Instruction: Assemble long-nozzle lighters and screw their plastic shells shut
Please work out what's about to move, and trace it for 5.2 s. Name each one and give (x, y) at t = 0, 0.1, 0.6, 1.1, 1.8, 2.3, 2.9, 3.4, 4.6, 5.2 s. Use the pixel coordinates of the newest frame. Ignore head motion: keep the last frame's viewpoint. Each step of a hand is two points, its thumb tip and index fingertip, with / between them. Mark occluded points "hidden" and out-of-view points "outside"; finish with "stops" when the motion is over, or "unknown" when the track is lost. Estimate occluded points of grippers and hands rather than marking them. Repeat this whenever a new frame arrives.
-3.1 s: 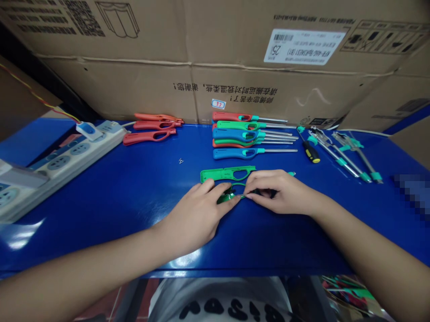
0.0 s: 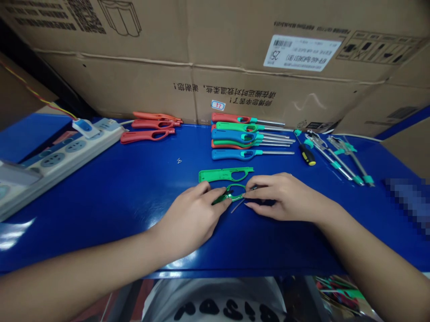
left hand: (220, 209)/(231, 201) (220, 209)/(232, 200) (218, 209)/(232, 201) (219, 209)/(233, 202) (221, 209)/(233, 203) (220, 208)/(233, 203) (219, 200)/(230, 199) (221, 199)/(231, 193) (222, 203)/(230, 189) (222, 203)/(226, 189)
right hand: (251, 204)/(247, 204) (252, 205)/(247, 203) (251, 211)/(245, 205) (250, 213)/(245, 206) (249, 214)/(238, 203) (249, 219)/(237, 203) (312, 149)/(308, 144) unknown

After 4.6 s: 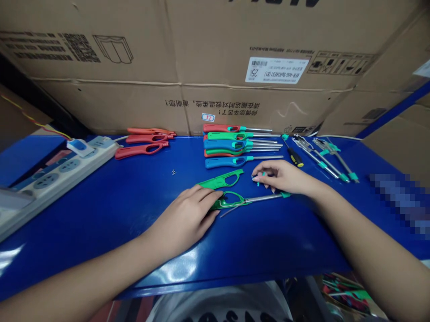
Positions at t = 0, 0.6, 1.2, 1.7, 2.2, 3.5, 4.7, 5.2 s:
small teal lighter trigger: (256, 179) (254, 180) (230, 198) (230, 198) (230, 199) (233, 204) (229, 201) (229, 201)
left hand: (217, 211)/(224, 196) (217, 210)/(220, 196) (217, 210)/(220, 201) (219, 209)/(219, 186) (218, 210)/(223, 203) (214, 215)/(231, 200) (214, 213)/(234, 197) (218, 210)/(230, 188)
right hand: (253, 178)/(254, 179) (261, 183)/(261, 183) (239, 202)/(239, 203) (240, 200)/(238, 202) (240, 200)/(238, 204) (236, 200)/(240, 203) (278, 150)/(272, 148) (312, 145)/(310, 144)

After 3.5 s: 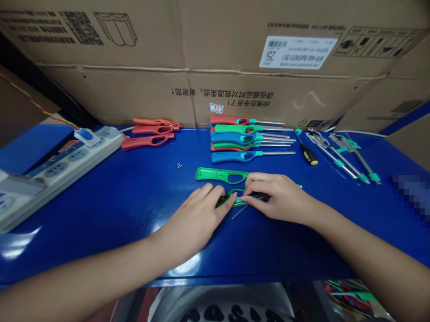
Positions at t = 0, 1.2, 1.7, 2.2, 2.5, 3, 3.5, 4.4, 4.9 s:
clear lighter gas tank: hidden hidden hidden hidden (320, 119) (221, 187) (216, 180) (221, 194) (223, 196)
left hand: (219, 211)/(237, 196) (219, 209)/(241, 194) (224, 206)/(236, 184) (226, 207)/(232, 194) (222, 211)/(230, 196) (232, 193)/(237, 195) (225, 180)/(227, 189) (229, 197)/(230, 194) (231, 198)/(235, 196)
right hand: (243, 197)/(247, 199) (290, 144)/(284, 142) (328, 141)/(326, 140) (320, 143)/(323, 148) (322, 128)/(323, 130) (232, 199)/(235, 196) (240, 211)/(239, 214) (245, 208)/(240, 207) (244, 200)/(243, 200)

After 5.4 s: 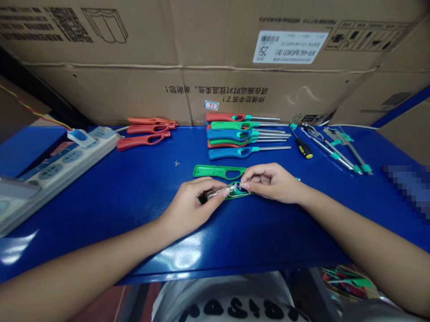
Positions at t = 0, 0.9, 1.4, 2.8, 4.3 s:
clear lighter gas tank: (220, 191) (221, 192) (220, 193) (222, 192) (212, 188)
left hand: (228, 192)/(231, 193) (229, 194)/(232, 194) (229, 194)/(235, 192) (232, 192)/(235, 195) (223, 191)/(221, 187)
right hand: (241, 188)/(242, 188) (239, 189)/(238, 188) (237, 192)/(239, 189) (234, 190)/(242, 189) (241, 168)/(241, 174)

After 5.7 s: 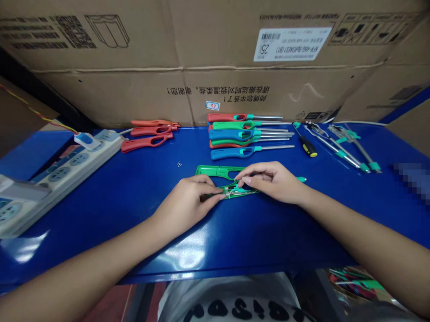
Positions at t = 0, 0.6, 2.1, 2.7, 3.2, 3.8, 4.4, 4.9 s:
green lighter shell cover half: (222, 172) (222, 172) (222, 172) (222, 172) (222, 172) (223, 172) (235, 165) (232, 175)
left hand: (223, 196)/(228, 196) (224, 198)/(227, 200) (217, 203)/(219, 196) (228, 207)/(240, 194) (219, 203)/(239, 195) (219, 202)/(239, 195) (219, 197)/(237, 192) (221, 186)/(229, 169)
right hand: (241, 181)/(236, 181) (245, 200)/(228, 196) (251, 194)/(249, 191) (252, 192)/(249, 193) (253, 190)/(250, 192) (255, 181)/(246, 183) (255, 171)/(254, 171) (253, 173)/(249, 169)

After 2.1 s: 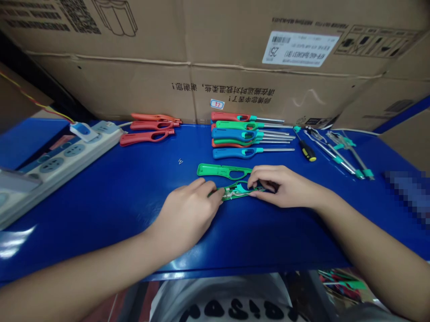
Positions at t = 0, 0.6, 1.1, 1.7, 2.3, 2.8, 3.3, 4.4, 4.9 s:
green lighter shell cover half: (224, 172) (224, 172) (224, 172) (225, 171) (237, 165) (235, 174) (234, 184) stops
left hand: (219, 202)/(220, 195) (229, 207)/(241, 194) (221, 202)/(240, 195) (220, 201)/(240, 195) (221, 196)/(239, 192) (224, 185)/(232, 169) (226, 193)/(232, 179) (219, 195)/(223, 184) (220, 196)/(224, 182)
right hand: (252, 195)/(251, 191) (253, 192)/(251, 194) (254, 190)/(252, 192) (257, 182)/(248, 184) (257, 172)/(256, 172) (256, 173)/(251, 169) (248, 192)/(239, 179) stops

